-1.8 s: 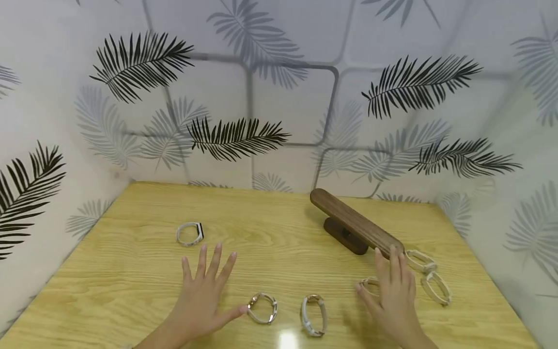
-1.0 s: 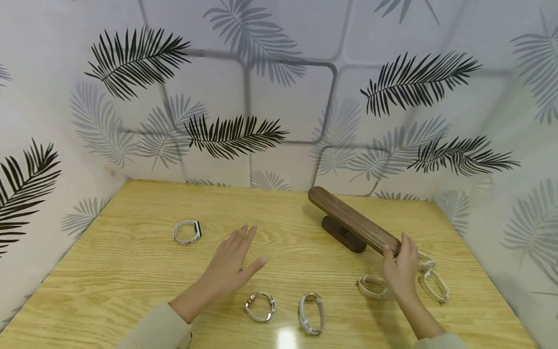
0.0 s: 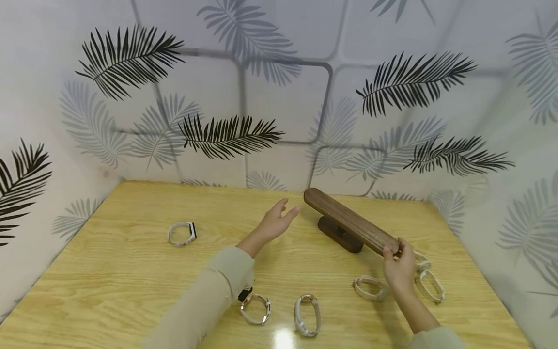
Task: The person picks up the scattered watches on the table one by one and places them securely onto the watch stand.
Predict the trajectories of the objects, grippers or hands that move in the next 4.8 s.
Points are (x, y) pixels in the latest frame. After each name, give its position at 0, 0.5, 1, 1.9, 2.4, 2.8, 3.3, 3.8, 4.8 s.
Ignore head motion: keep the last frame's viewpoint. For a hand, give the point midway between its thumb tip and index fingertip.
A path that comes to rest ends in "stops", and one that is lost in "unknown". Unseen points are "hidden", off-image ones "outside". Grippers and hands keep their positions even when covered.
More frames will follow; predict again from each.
dark wooden watch stand: (349, 223) (349, 224) (350, 224) (340, 224) (333, 225) (323, 225) (309, 225) (297, 228) (284, 230)
left hand: (293, 201) (302, 198) (300, 198) (295, 207) (288, 210) (278, 212) (263, 214) (251, 218) (239, 218)
right hand: (387, 236) (389, 234) (388, 232) (383, 224) (376, 222) (366, 220) (352, 220) (341, 221) (330, 221)

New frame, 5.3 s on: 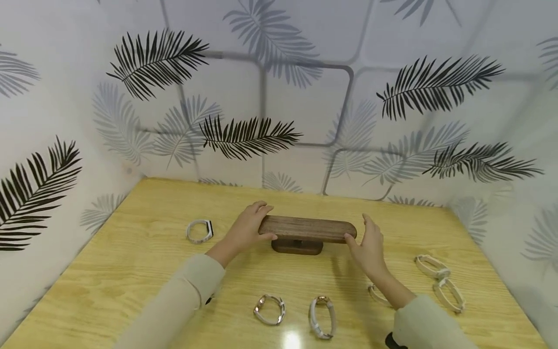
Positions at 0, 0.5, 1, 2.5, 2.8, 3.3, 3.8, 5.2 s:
white-strap watch with round white dial: (323, 317) (323, 317) (321, 318) (322, 271) (325, 265) (324, 264) (321, 263) (313, 265)
left hand: (277, 217) (275, 222) (275, 223) (277, 222) (302, 245) (313, 265) (313, 265) (312, 260)
right hand: (349, 220) (320, 270) (312, 296) (318, 262) (320, 256) (320, 255) (321, 253) (313, 259)

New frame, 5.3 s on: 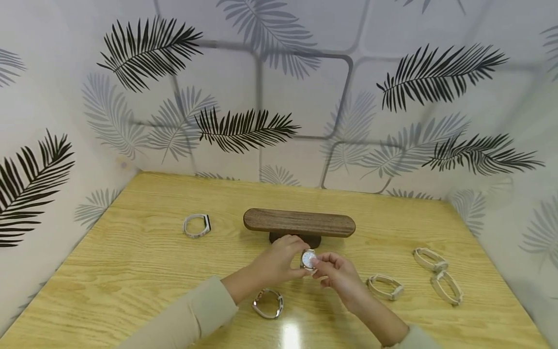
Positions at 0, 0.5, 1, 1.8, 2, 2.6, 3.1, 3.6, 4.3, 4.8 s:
white-strap watch with round white dial: (309, 260) (277, 250) (249, 243) (231, 222) (235, 218) (246, 218) (249, 218) (250, 218) (260, 218) (259, 219)
left hand: (309, 254) (281, 246) (255, 240) (238, 218) (241, 214) (251, 214) (254, 214) (256, 214) (263, 215) (263, 215)
right hand: (311, 254) (328, 234) (325, 227) stops

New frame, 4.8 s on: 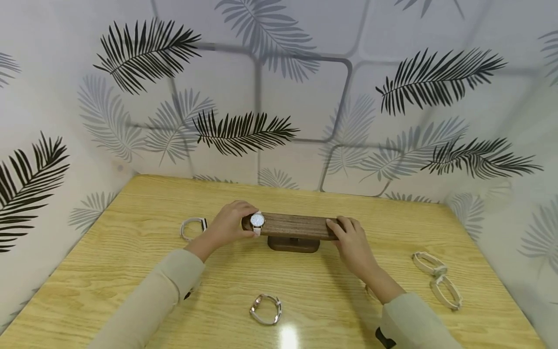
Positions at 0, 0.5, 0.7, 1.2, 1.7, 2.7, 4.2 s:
white-strap watch with round white dial: (257, 222) (261, 222) (273, 224) (276, 222) (288, 224) stops
left hand: (262, 219) (265, 220) (276, 221) (279, 220) (290, 221) (276, 218) (268, 219)
right hand: (327, 227) (327, 227) (328, 227) (327, 227) (328, 227) (332, 227) (382, 287)

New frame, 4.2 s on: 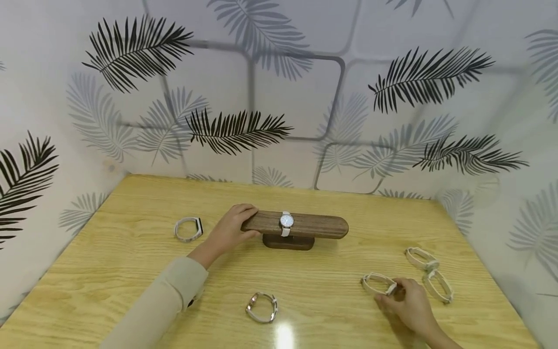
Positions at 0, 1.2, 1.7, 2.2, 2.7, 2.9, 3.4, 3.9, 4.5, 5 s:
cream-strap watch with round cream dial: (379, 284) (362, 251) (352, 238) (350, 230) (348, 229) (346, 229) (338, 226) (332, 227) stops
right hand: (376, 283) (357, 244) (346, 232) (343, 224) (342, 223) (341, 224) (332, 224) (327, 224) stops

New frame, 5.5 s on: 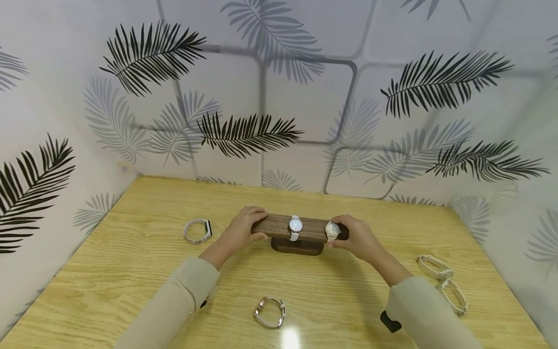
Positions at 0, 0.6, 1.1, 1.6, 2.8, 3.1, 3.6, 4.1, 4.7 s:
cream-strap watch with round cream dial: (332, 232) (324, 231) (316, 230) (312, 229) stops
grey fitness band with black screen: (198, 231) (198, 231) (198, 231) (198, 231) (198, 231) (198, 231) (201, 231) (207, 230) (218, 228)
right hand: (327, 228) (319, 227) (311, 227) (307, 226) (324, 225) stops

